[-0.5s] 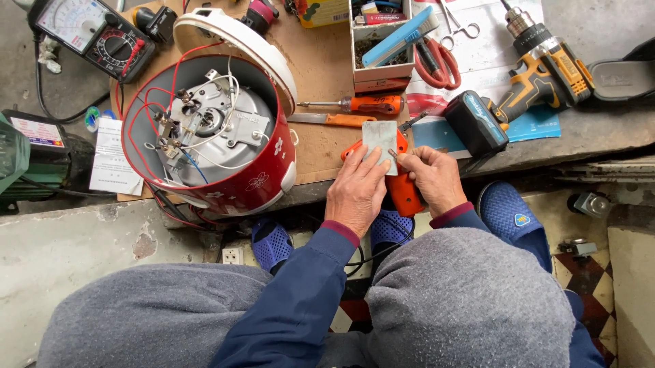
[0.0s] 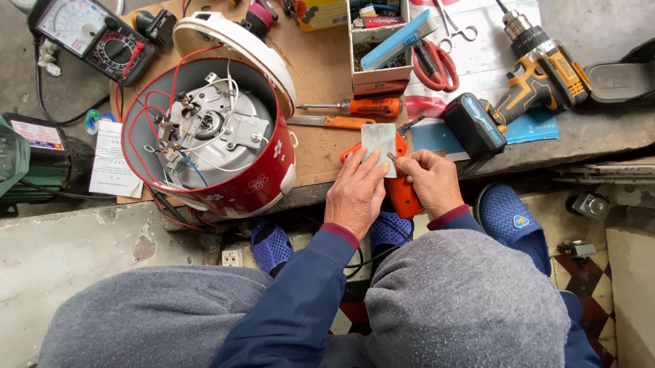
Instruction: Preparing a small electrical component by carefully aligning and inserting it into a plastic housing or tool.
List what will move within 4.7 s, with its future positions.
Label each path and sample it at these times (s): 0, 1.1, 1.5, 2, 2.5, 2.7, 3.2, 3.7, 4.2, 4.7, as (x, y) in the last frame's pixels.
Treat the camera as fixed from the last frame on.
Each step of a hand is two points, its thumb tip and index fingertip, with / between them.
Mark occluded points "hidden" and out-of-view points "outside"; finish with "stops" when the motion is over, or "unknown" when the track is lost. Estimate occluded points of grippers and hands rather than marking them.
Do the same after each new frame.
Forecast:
small metal electrical component: (392, 156) (392, 151) (394, 153) (418, 142) (403, 163) (402, 164) (400, 169) (400, 170) (401, 175) (400, 176)
left hand: (379, 175)/(386, 165) (380, 176)/(385, 165) (381, 175)/(386, 164) (383, 181)/(387, 165) (386, 167)/(391, 162) (391, 165)/(394, 163) (393, 171)/(394, 172) (394, 171)/(394, 171) stops
right hand: (398, 162)/(402, 168) (399, 155)/(402, 162) (402, 159)/(405, 165) (428, 147)/(430, 151) (410, 170)/(418, 161) (407, 170)/(414, 162) (405, 168)/(413, 157) (405, 170)/(410, 162) (405, 173)/(410, 160) (406, 175)/(414, 158)

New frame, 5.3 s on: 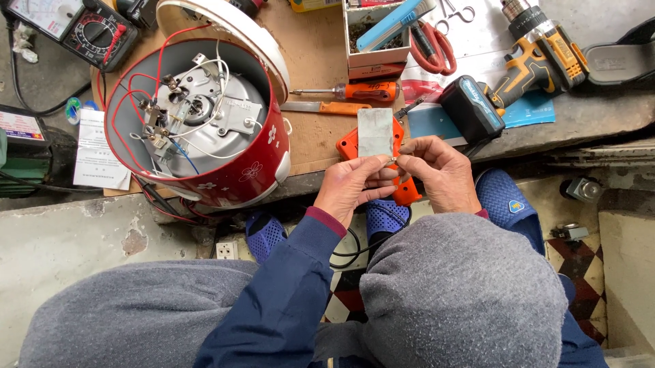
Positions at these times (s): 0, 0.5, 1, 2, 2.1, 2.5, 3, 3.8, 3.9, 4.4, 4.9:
small metal electrical component: (394, 159) (397, 151) (394, 157) (405, 150) (404, 149) (401, 151) (395, 155) (397, 155) (397, 156) (400, 153) (397, 160)
left hand: (384, 158)/(387, 161) (383, 153)/(383, 149) (380, 156)/(378, 147) (375, 153)/(376, 151) (375, 152)/(376, 152) (377, 152)/(377, 150) (376, 151)/(378, 148) (386, 159)/(381, 150) (388, 161)/(384, 152) (389, 165)/(386, 149) (389, 166)/(388, 148)
right hand: (403, 160)/(408, 148) (411, 154)/(412, 150) (406, 159)/(406, 158) (416, 149)/(411, 145) (418, 149)/(413, 145) (408, 158)/(412, 147) (402, 162)/(409, 150) (407, 162)/(412, 152) stops

